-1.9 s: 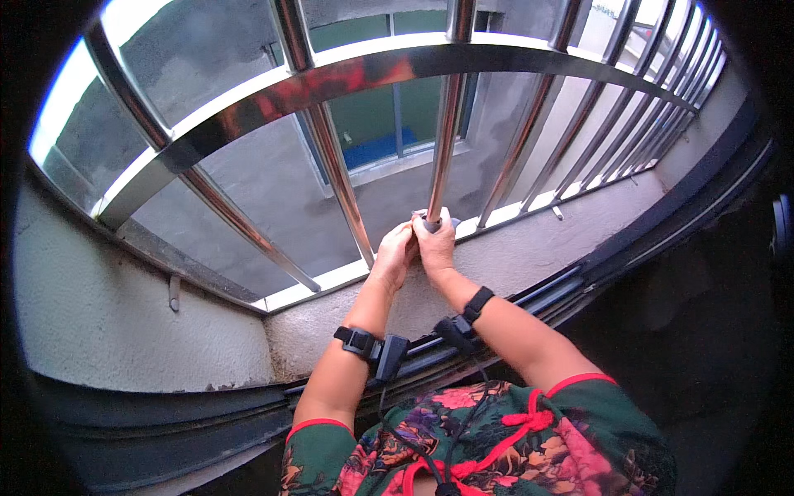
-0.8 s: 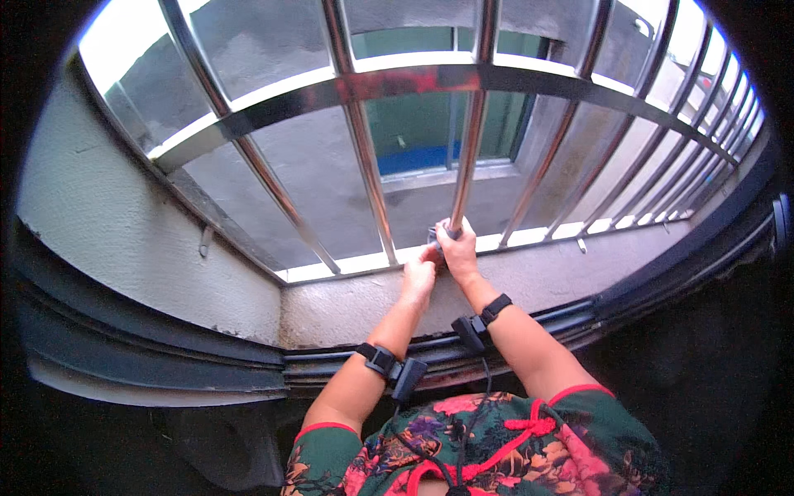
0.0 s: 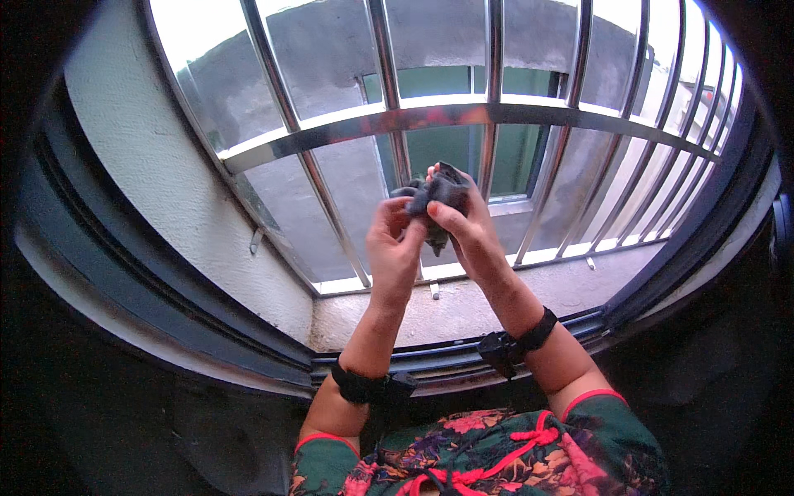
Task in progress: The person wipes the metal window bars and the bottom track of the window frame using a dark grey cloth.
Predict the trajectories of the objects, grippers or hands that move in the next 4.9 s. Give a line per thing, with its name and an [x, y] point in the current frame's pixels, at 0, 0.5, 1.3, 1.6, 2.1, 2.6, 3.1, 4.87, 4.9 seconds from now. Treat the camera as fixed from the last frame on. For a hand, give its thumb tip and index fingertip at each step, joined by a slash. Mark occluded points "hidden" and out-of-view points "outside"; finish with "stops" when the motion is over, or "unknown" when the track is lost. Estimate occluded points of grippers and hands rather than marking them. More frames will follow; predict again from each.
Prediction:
dark grey cloth: [434, 198] [404, 163] [396, 164] [394, 170] [401, 189] [399, 178] [412, 230] [414, 248] [415, 252]
left hand: [423, 216]/[416, 202] [382, 161]/[374, 161] [405, 163]/[376, 151] [416, 176]/[390, 150] [423, 203]/[394, 183] [419, 178]/[390, 159] [422, 242]/[409, 234] [425, 261]/[413, 247] [425, 268]/[413, 253]
right hand: [433, 205]/[438, 175] [417, 144]/[428, 133] [375, 149]/[375, 149] [375, 146]/[372, 144] [373, 174]/[384, 183] [371, 160]/[383, 166] [388, 232]/[398, 235] [393, 245]/[404, 246] [394, 252]/[405, 252]

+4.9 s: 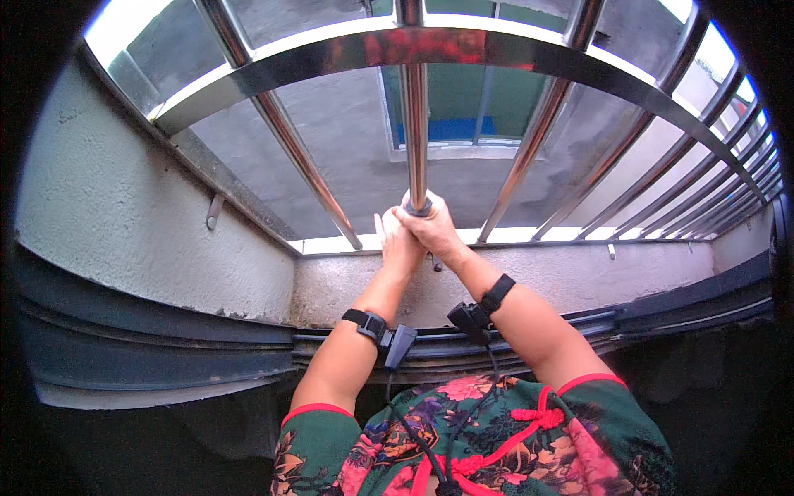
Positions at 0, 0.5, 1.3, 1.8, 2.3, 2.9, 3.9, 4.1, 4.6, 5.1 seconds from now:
dark grey cloth: [418, 208] [413, 215] [416, 221] [420, 215] [427, 230] [327, 246] [275, 122] [284, 121] [279, 132] [284, 142]
left hand: [428, 226]/[416, 207] [411, 228]/[398, 216] [412, 234]/[395, 232] [404, 221]/[412, 206] [407, 233]/[411, 223] [324, 259]/[320, 235] [295, 143]/[279, 133] [306, 150]/[292, 127] [309, 135]/[281, 118] [304, 129]/[286, 107]
right hand: [393, 211]/[406, 211] [393, 219]/[404, 212] [396, 232]/[402, 224] [397, 218]/[406, 204] [391, 225]/[433, 211] [305, 273]/[340, 216] [272, 112]/[283, 96] [275, 116]/[276, 103] [244, 116]/[246, 109] [228, 122]/[237, 119]

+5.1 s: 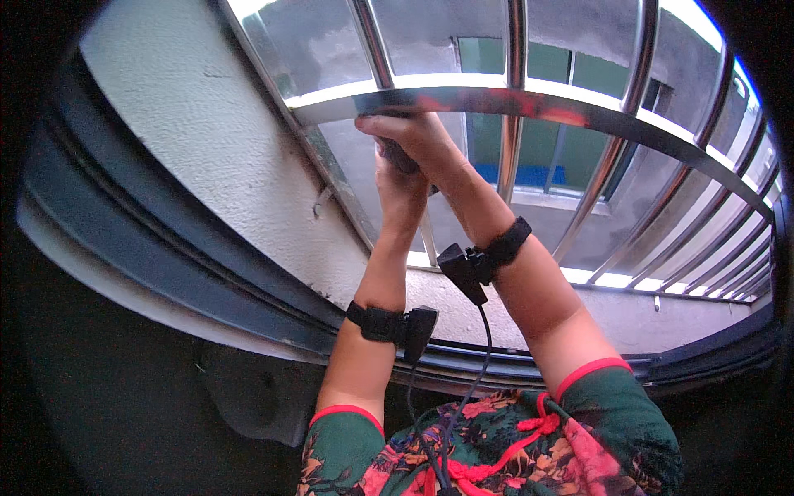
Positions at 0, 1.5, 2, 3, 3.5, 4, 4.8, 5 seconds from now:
dark grey cloth: [398, 155] [394, 150] [404, 158] [397, 147] [426, 228] [402, 162] [387, 167] [417, 203]
left hand: [415, 148]/[399, 127] [426, 141]/[386, 133] [422, 146]/[386, 139] [432, 140]/[397, 115] [411, 226]/[425, 215] [432, 160]/[412, 144] [403, 163]/[407, 146] [418, 205]/[422, 188]
right hand: [358, 126]/[363, 127] [371, 140]/[369, 133] [370, 141]/[369, 141] [357, 124]/[355, 115] [402, 225]/[417, 228] [373, 144]/[391, 151] [371, 151]/[390, 154] [394, 196]/[405, 192]

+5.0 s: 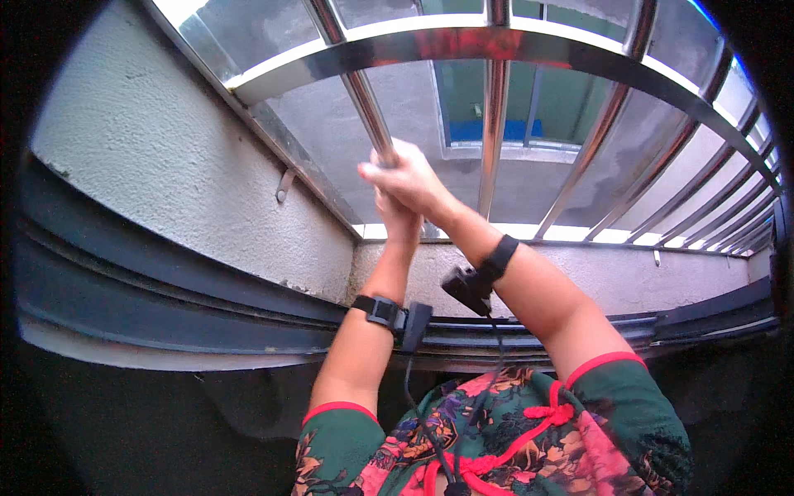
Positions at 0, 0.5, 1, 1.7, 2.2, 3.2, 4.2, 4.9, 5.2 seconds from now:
dark grey cloth: [388, 174] [394, 205] [402, 214] [402, 213] [412, 215] [418, 219] [408, 224] [405, 220] [398, 202]
left hand: [390, 176]/[393, 157] [404, 211]/[402, 207] [410, 227]/[403, 224] [404, 220]/[403, 208] [406, 226]/[404, 209] [408, 230]/[410, 214] [411, 227]/[404, 218] [408, 229]/[398, 222] [399, 207]/[384, 192]
right hand: [361, 170]/[374, 164] [380, 217]/[394, 204] [407, 225]/[414, 214] [409, 219]/[406, 208] [417, 224]/[416, 215] [416, 236]/[414, 212] [421, 229]/[417, 218] [416, 229]/[420, 223] [417, 207]/[423, 201]

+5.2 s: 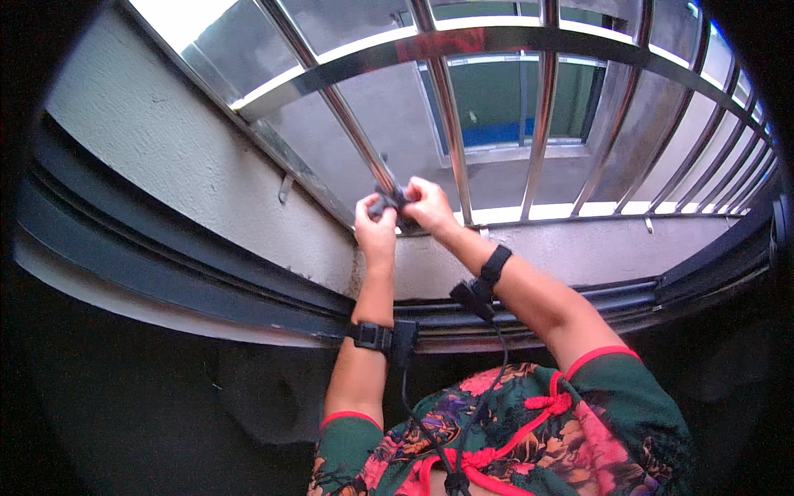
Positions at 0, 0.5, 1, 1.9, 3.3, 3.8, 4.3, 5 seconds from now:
dark grey cloth: [391, 200] [395, 194] [399, 286] [424, 238] [543, 203] [538, 203] [558, 187] [502, 213]
left hand: [392, 204]/[377, 193] [385, 217]/[372, 196] [399, 298]/[384, 258] [426, 248]/[415, 236] [489, 257]/[488, 243] [489, 252]/[488, 236] [480, 255]/[483, 243] [455, 258]/[459, 247]
right hand: [408, 203]/[413, 197] [410, 210]/[417, 202] [412, 291]/[398, 283] [448, 237]/[416, 233] [550, 197]/[550, 193] [537, 201]/[531, 196] [564, 194]/[561, 174] [512, 207]/[512, 205]

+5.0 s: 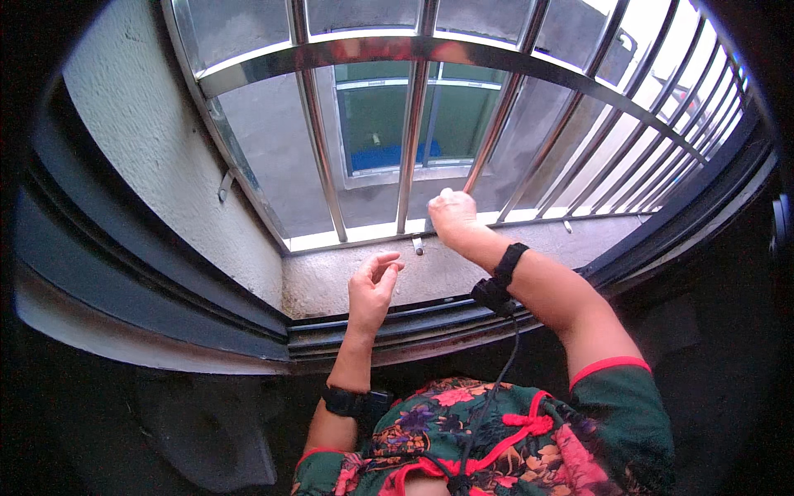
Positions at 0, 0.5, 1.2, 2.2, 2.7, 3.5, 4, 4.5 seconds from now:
dark grey cloth: [432, 223] [421, 214] [388, 239] [355, 242] [231, 120] [256, 170] [257, 187] [268, 191]
left hand: [395, 267]/[397, 256] [366, 278]/[369, 267] [354, 269]/[357, 260] [315, 278]/[315, 265] [311, 290]/[309, 278] [315, 288]/[316, 278] [307, 275]/[301, 261] [268, 228]/[263, 199]
right hand: [442, 216]/[441, 215] [428, 216]/[429, 211] [391, 235]/[383, 222] [354, 236]/[347, 228] [244, 144]/[245, 104] [265, 177]/[261, 162] [256, 181]/[256, 168] [264, 187]/[266, 182]

